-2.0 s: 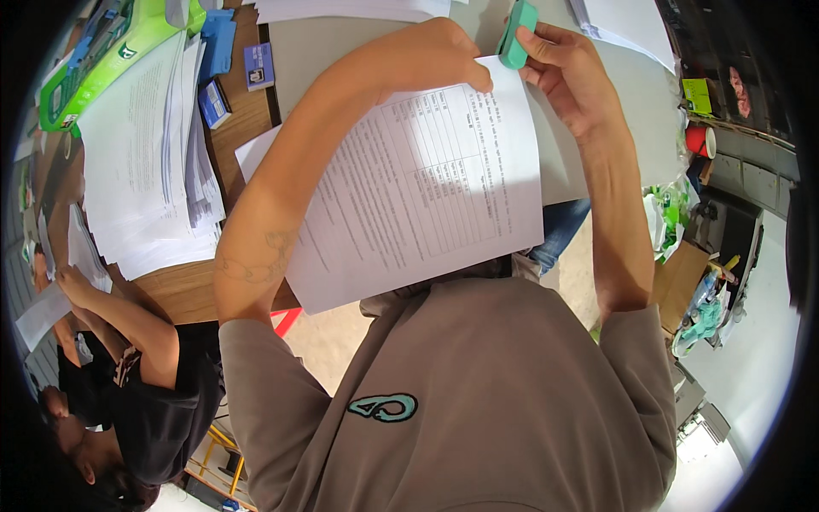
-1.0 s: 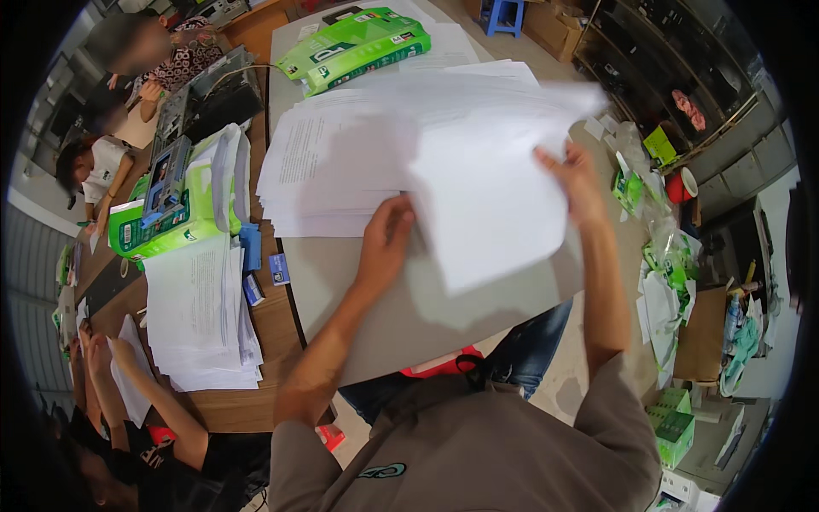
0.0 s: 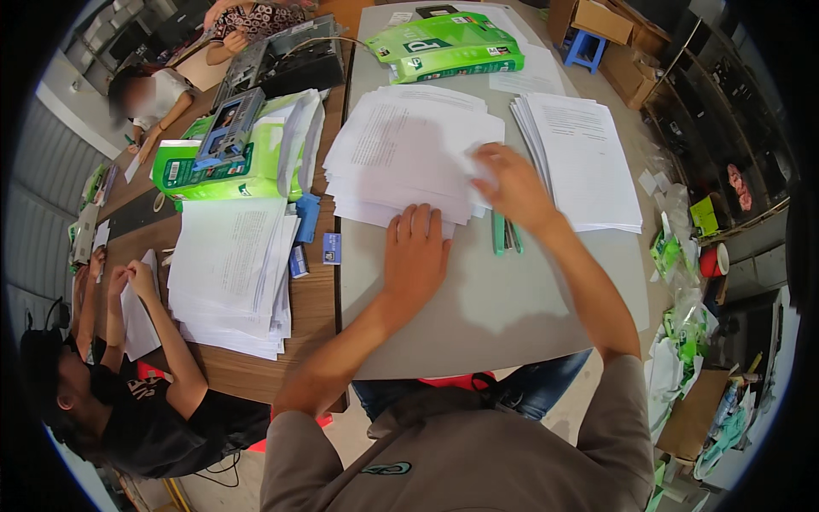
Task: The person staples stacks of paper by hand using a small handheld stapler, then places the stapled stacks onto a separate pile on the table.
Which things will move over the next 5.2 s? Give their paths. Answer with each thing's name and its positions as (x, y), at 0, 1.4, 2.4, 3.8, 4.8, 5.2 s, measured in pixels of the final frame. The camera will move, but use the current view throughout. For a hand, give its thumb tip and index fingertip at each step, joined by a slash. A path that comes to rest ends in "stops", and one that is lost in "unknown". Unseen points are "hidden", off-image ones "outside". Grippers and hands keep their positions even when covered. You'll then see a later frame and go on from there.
small green stapler: (504, 232) (504, 232) (504, 232) (504, 232) (504, 232) (504, 215)
set of printed sheets: (416, 151) (460, 240) (494, 269) (505, 290) (408, 338) (419, 350)
left hand: (445, 242)/(436, 212) (414, 263)/(423, 239) (424, 293)/(433, 264) (413, 316)/(398, 271) (466, 286)/(463, 271) (470, 296)/(467, 286)
right hand: (479, 182)/(478, 159) (507, 265)/(500, 252) (517, 300)/(537, 266) (529, 305)/(548, 273) (496, 442)/(476, 428) (497, 230)/(520, 207)

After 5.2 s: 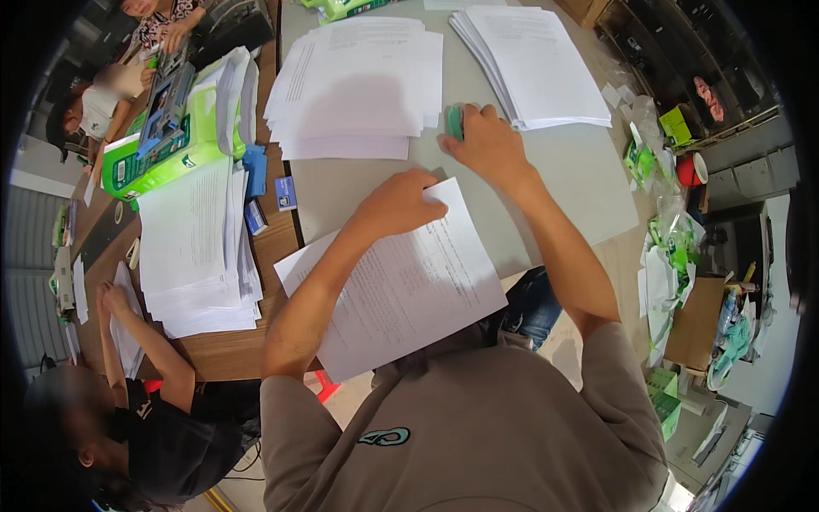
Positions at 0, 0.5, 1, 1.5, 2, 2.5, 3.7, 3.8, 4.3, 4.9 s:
small green stapler: (458, 122) (466, 152) (467, 154) (467, 152) (469, 147) (458, 168) hidden hidden (445, 169) (465, 136)
set of printed sheets: (397, 282) (399, 279) (396, 287) (398, 287) (396, 286) (409, 278) (414, 276) (417, 276) (414, 275) (421, 268)
left hand: (438, 211)/(433, 203) (446, 212)/(432, 211) (447, 214)/(436, 203) (448, 212)/(435, 204) (448, 213)/(436, 202) (446, 202)/(436, 196) (435, 193)/(424, 179) (437, 195)/(427, 182) (441, 195)/(423, 179) (467, 196)/(456, 198)
right hand: (454, 139)/(474, 113) (475, 143)/(459, 139) (476, 149)/(466, 135) (473, 149)/(466, 127) (476, 145)/(468, 125) (461, 135)/(458, 137) (438, 134)/(437, 139) (439, 133)/(438, 138) (441, 134)/(442, 142) (482, 145)/(474, 131)

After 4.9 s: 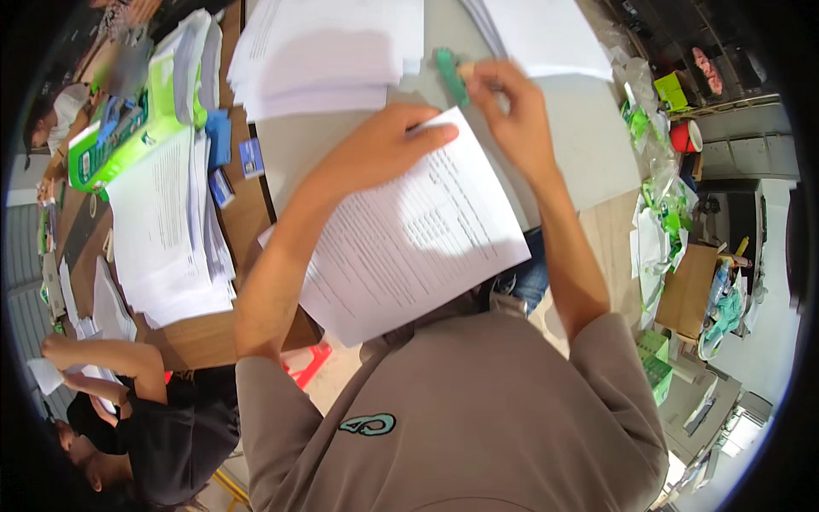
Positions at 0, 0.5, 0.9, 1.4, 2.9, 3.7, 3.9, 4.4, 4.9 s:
set of printed sheets: (403, 230) (472, 128) (537, 4) outside stops
set of printed sheets: (333, 45) (333, 45) (333, 45) (333, 45) outside (425, 87) (429, 75) (463, 104) (473, 99)
left hand: (455, 144)/(442, 148) outside (455, 94)/(464, 86) (440, 89)/(442, 80) (212, 18)/(225, 8) (340, 136)/(335, 108) (354, 147)/(348, 122) (225, 113)/(201, 12) (269, 87)/(238, 15)
right hand: (472, 87)/(462, 71) (494, 111)/(486, 106) (581, 1)/outside (475, 8)/outside (392, 33)/outside (477, 112)/(487, 80) (470, 130)/(486, 88) (502, 152)/(513, 105) (498, 163)/(518, 112)

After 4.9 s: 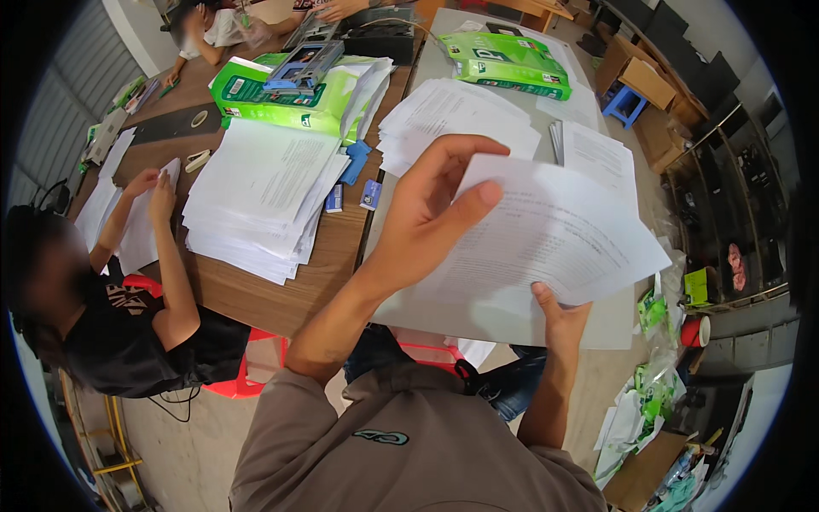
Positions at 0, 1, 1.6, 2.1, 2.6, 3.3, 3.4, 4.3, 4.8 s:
small green stapler: hidden (532, 218) (530, 248) (526, 255) (526, 257) (524, 254) (523, 253) (522, 237) (525, 238)
set of printed sheets: (544, 237) (441, 322) (458, 309) stops
left hand: (500, 193)/(498, 154) (497, 280)/(486, 273) (506, 276)/(498, 277) stops
right hand: (534, 285)/(559, 259) (525, 236)/(546, 225) (543, 238)/(533, 236) (534, 236)/(526, 238) (534, 237)/(526, 241) (532, 235)/(524, 241) (532, 235)/(524, 241) (524, 238)/(521, 249) (521, 240)/(518, 248)

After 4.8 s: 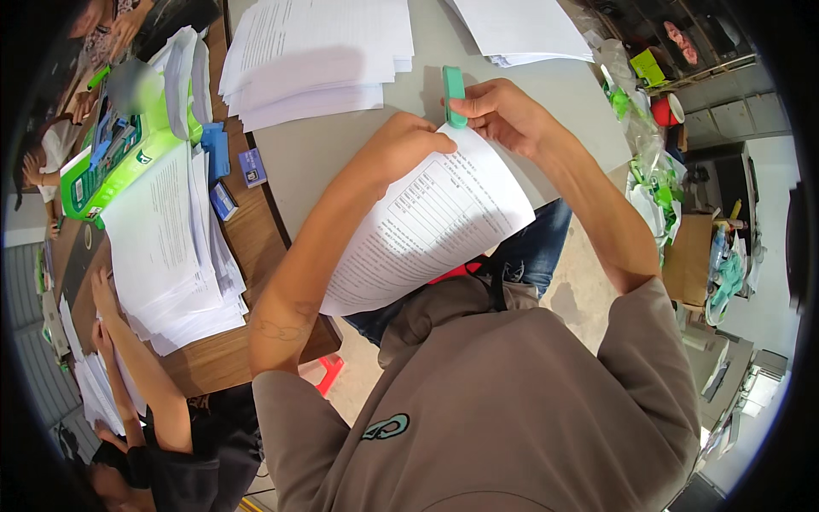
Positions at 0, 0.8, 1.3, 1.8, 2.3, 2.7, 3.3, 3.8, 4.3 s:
small green stapler: (453, 96) (437, 40) stops
set of printed sheets: (429, 218) (378, 206) (464, 51) (499, 5) outside stops
set of printed sheets: (320, 51) (320, 51) (320, 51) (320, 51) (320, 51) (292, 18) (493, 18) (512, 39) (544, 12)
left hand: (456, 147)/(450, 151) outside/(381, 10) (403, 72)/(409, 56) (418, 80)/(423, 68) (377, 104)/(356, 79) (384, 105)/(358, 81) (356, 64)/(334, 21) (409, 101)/(397, 68) (400, 104)/(389, 77)
right hand: (449, 100)/(451, 111) (495, 167)/(418, 117) (538, 28)/(545, 14) (546, 5)/outside (340, 59)/(326, 28) (331, 42)/(321, 29) (500, 70)/(485, 60) (515, 94)/(505, 74) (526, 80)/(525, 52)

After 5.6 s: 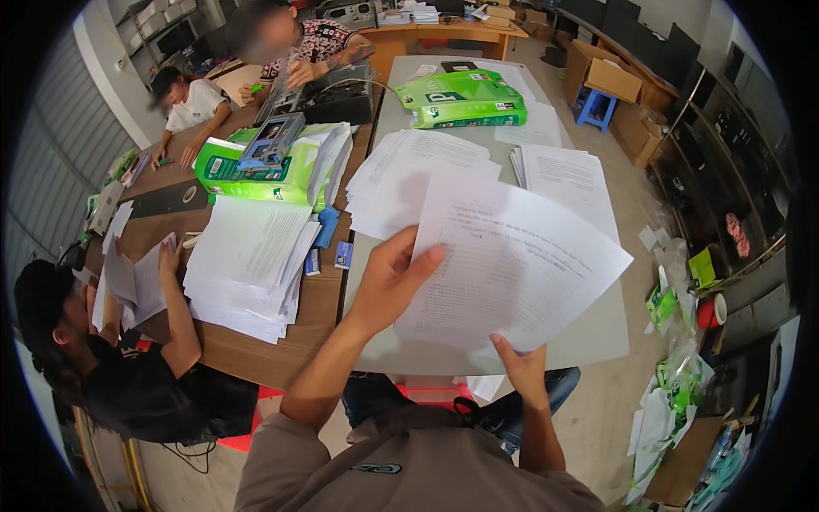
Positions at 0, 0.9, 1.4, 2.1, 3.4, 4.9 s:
small green stapler: (495, 224) (495, 224) (495, 224) (488, 245) (485, 246) (498, 237)
set of printed sheets: (505, 266) (500, 301) (420, 341) (427, 338) (427, 341) (459, 323)
left hand: (443, 252)/(451, 237) (495, 239)/(491, 236) (470, 301)/(462, 295) (470, 284)/(466, 288) (470, 283)/(467, 288) (467, 258)/(468, 269)
right hand: (494, 338)/(504, 319) (462, 373)/(472, 357) (528, 302)/(524, 290) (490, 234)/(487, 241) (483, 238)/(485, 248) (494, 272)/(488, 246)

